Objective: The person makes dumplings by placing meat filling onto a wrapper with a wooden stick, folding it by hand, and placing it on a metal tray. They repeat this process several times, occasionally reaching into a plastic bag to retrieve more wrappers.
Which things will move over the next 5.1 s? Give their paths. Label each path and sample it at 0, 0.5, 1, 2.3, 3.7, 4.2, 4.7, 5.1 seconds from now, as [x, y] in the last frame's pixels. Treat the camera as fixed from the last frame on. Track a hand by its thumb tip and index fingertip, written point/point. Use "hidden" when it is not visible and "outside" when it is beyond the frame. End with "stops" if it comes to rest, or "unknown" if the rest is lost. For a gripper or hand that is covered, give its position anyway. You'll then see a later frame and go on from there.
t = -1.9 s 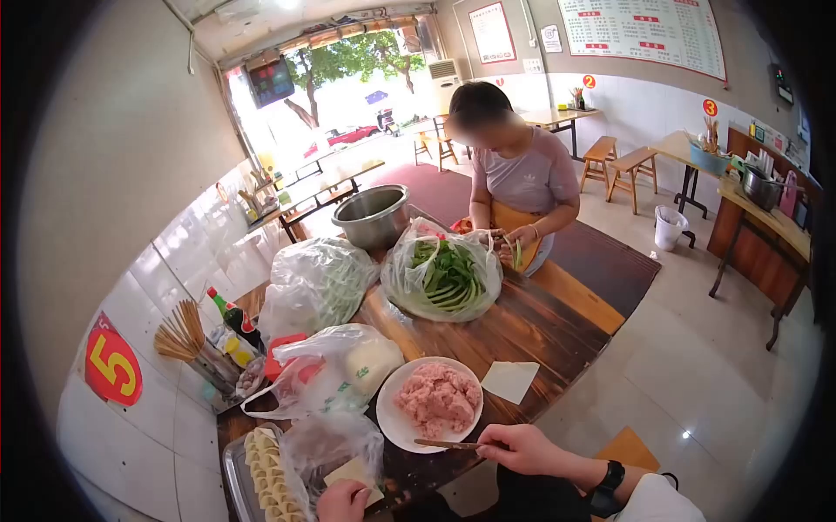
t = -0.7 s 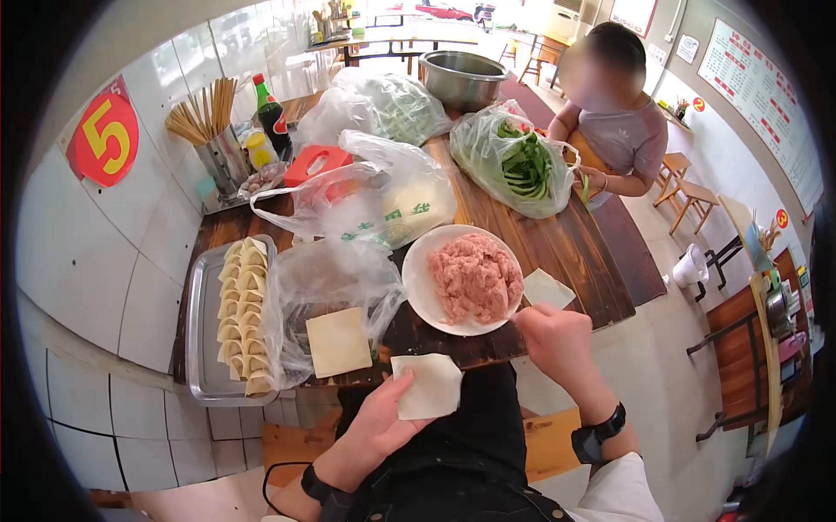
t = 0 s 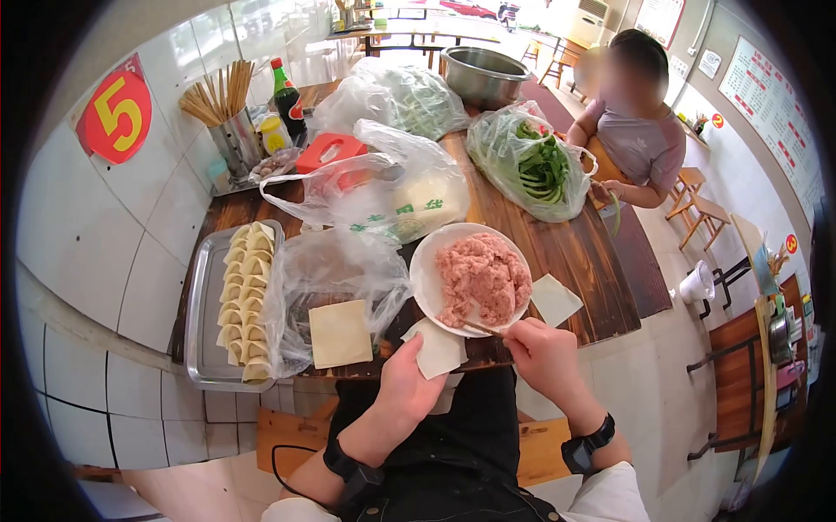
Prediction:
flat wooden stick: [489, 329] [477, 356] [499, 311] [454, 336] [409, 355] [451, 342] [469, 333] [461, 341]
square dumpling wrapper: [436, 348] [433, 350] [444, 354] [427, 356] [424, 363] [371, 387] [220, 367] [223, 373]
left hand: [417, 332]/[438, 319] [413, 332]/[437, 320] [417, 342]/[441, 322] [424, 344]/[436, 322] [431, 361]/[433, 335] [370, 395]/[370, 356] [226, 377]/[231, 352] [219, 377]/[225, 354]
right hand: [511, 338]/[513, 337] [514, 373]/[507, 365] [477, 350]/[470, 343] [470, 363]/[471, 359] [447, 351]/[451, 348] [432, 391]/[439, 373] [456, 376]/[461, 370] [450, 379]/[455, 375]

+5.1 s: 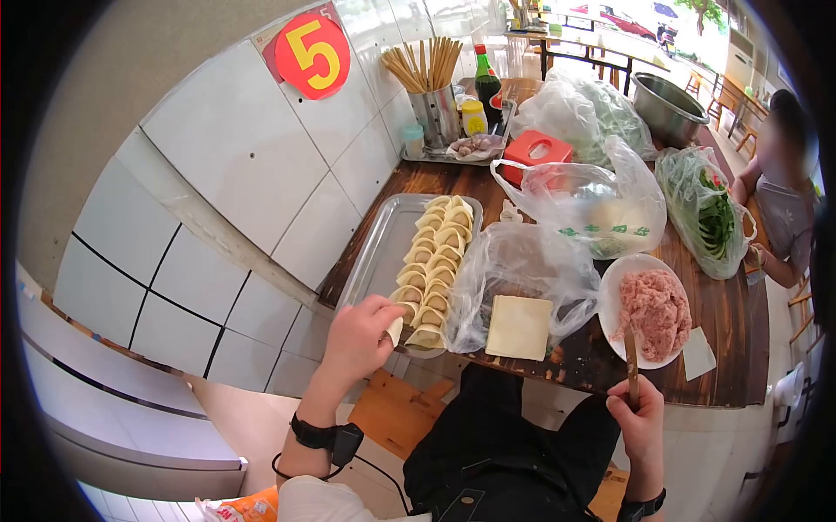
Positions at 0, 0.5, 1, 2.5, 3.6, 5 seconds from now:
flat wooden stick: [632, 365] [628, 372] [628, 375] [659, 348] [652, 365] [651, 353]
square dumpling wrapper: [519, 328] [519, 328] [519, 328] [533, 341] [595, 364] [597, 375]
left hand: [384, 333]/[403, 313] [394, 331]/[404, 319] [400, 324]/[406, 310] [514, 313]/[546, 307] [591, 341]/[609, 336] [584, 357]/[612, 348]
right hand: [610, 399]/[615, 396] [608, 403]/[613, 402] [609, 408]/[614, 405] [680, 375]/[683, 367] [669, 384]/[670, 383] [650, 391]/[650, 380]

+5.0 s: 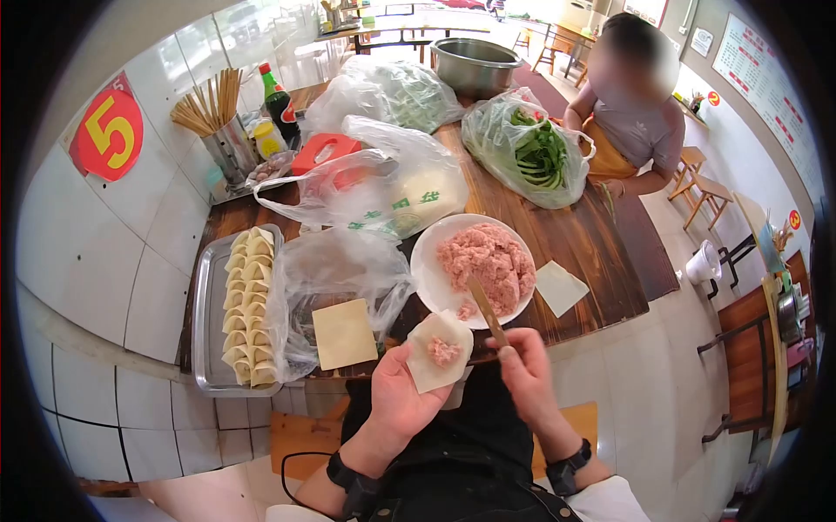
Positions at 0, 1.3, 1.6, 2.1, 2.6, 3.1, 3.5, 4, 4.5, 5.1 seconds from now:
flat wooden stick: [487, 312] [486, 326] [513, 296] [469, 326] [501, 320] [423, 347] [406, 344] [461, 313] [491, 320] [464, 335]
square dumpling wrapper: [439, 352] [436, 362] [437, 357] [433, 355] [445, 360] [449, 365] [444, 357] [436, 373] [240, 387] [237, 388]
left hand: [407, 343]/[436, 324] [435, 345]/[446, 328] [434, 337]/[450, 321] [429, 337]/[443, 320] [417, 339]/[433, 339] [442, 353]/[444, 347] [440, 359]/[445, 345] [437, 375]/[434, 345] [245, 393]/[244, 369] [232, 393]/[236, 373]
right hand: [503, 349]/[500, 338] [509, 343]/[516, 336] [535, 311]/[543, 309] [489, 351]/[490, 356] [470, 354]/[465, 347] [463, 355]/[466, 348] [455, 348]/[455, 341] [443, 373]/[452, 366] [480, 362]/[485, 359] [462, 368]/[467, 367]

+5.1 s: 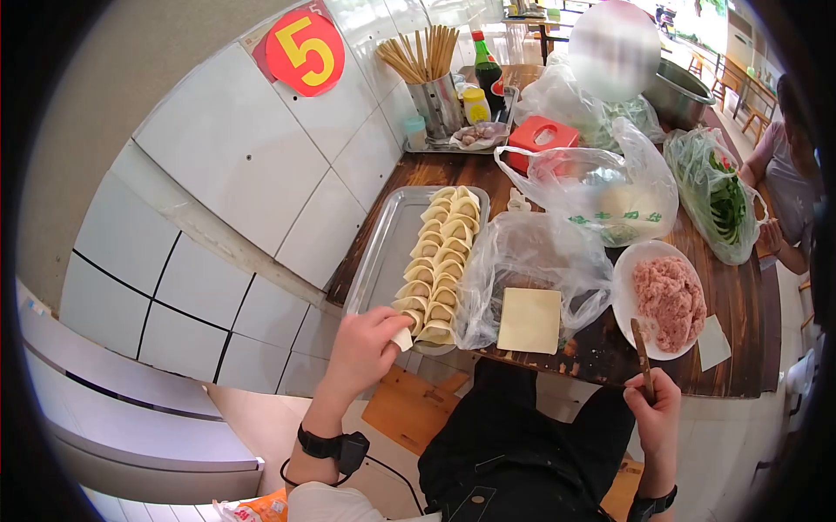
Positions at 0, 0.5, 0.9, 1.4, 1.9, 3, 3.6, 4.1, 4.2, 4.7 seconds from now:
flat wooden stick: [643, 359] [639, 362] [639, 361] [663, 359] [699, 333] [680, 360] [673, 362] [665, 383] [671, 371] [655, 383]
square dumpling wrapper: [530, 320] [530, 320] [530, 320] [530, 320] [531, 314] [563, 376] [612, 369] stops
left hand: [394, 342]/[409, 323] [398, 336]/[406, 318] [406, 331]/[409, 308] [387, 265]/[407, 256] [548, 352]/[550, 335] [568, 359]/[582, 349] [611, 346]/[628, 340] stops
right hand: [628, 389]/[632, 390] [627, 391]/[632, 391] [628, 390]/[633, 391] [660, 387]/[662, 384] [701, 358]/[700, 353] [702, 380]/[703, 384] [691, 378]/[693, 382] [680, 407]/[680, 402] [690, 398]/[690, 394] [673, 412]/[675, 407]

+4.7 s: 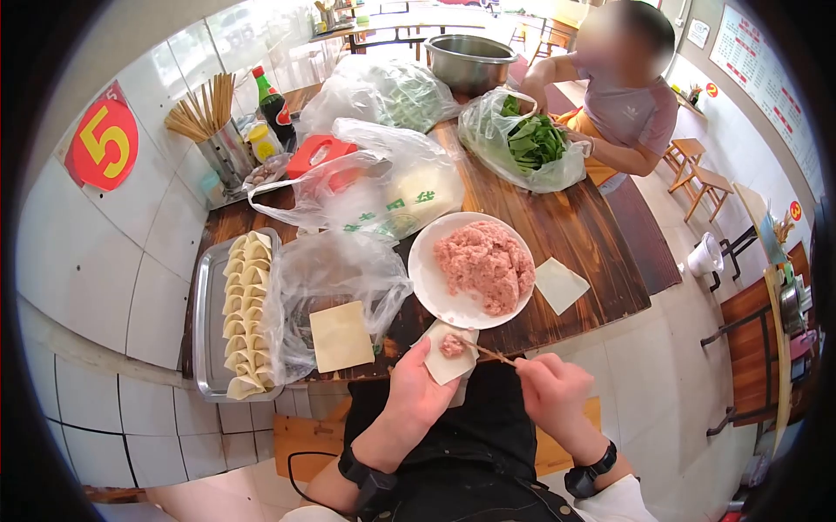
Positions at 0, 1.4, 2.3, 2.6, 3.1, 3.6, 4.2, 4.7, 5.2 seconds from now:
flat wooden stick: [489, 352] [477, 347] [515, 326] [443, 336] [425, 337] [475, 319] [528, 299] [517, 324] [506, 334]
square dumpling wrapper: [448, 352] [438, 362] [453, 364] [452, 360] [458, 355] [455, 358] [203, 280] [224, 258] [223, 252]
left hand: [425, 337]/[448, 322] [438, 345]/[450, 322] [425, 342]/[436, 340] [440, 345]/[445, 346] [457, 355]/[460, 339] [459, 366]/[452, 327] [216, 283]/[218, 263] [219, 260]/[221, 247] [210, 261]/[200, 242]
right hand: [527, 371]/[524, 367] [513, 354]/[515, 341] [476, 357]/[477, 347] [474, 355]/[475, 350] [470, 346]/[472, 334] [469, 351]/[478, 350] [509, 347]/[516, 344] [502, 359]/[508, 360] [501, 361]/[507, 360]

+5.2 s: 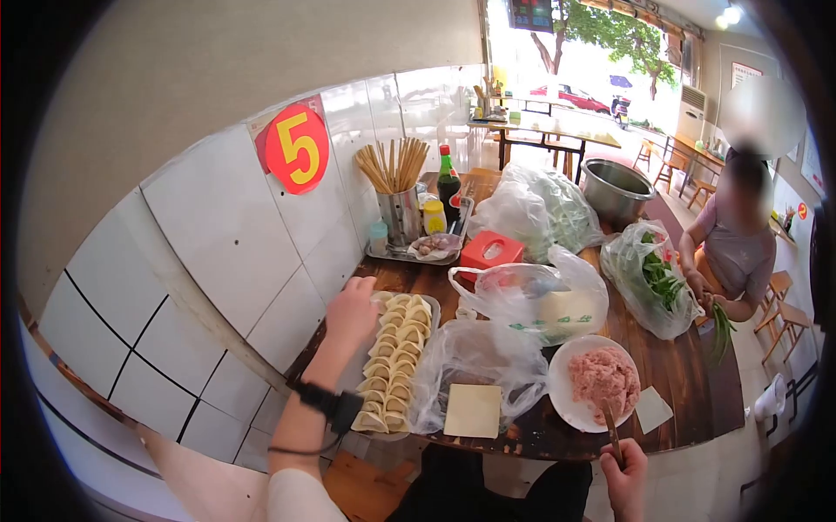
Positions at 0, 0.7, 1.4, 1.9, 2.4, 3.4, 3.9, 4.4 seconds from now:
flat wooden stick: [613, 436] [625, 432] [613, 410] [606, 424] [605, 453] [606, 444] [634, 412] [634, 414]
square dumpling wrapper: [473, 410] [475, 405] [488, 415] [548, 448] [554, 448] [567, 441] [578, 422] [587, 434]
left hand: [378, 305]/[375, 285] [488, 418]/[484, 417] [486, 407]/[502, 398] [544, 432]/[563, 430] [551, 427]/[568, 423] [566, 422]/[580, 416] [570, 407]/[588, 397] [585, 422]/[596, 406]
right hand: [602, 457]/[606, 456] [636, 452]/[640, 452] [631, 424]/[630, 421] [632, 433]/[633, 433] [631, 472]/[628, 467] [625, 460]/[630, 465] [647, 430]/[649, 427] [614, 434]/[616, 429]

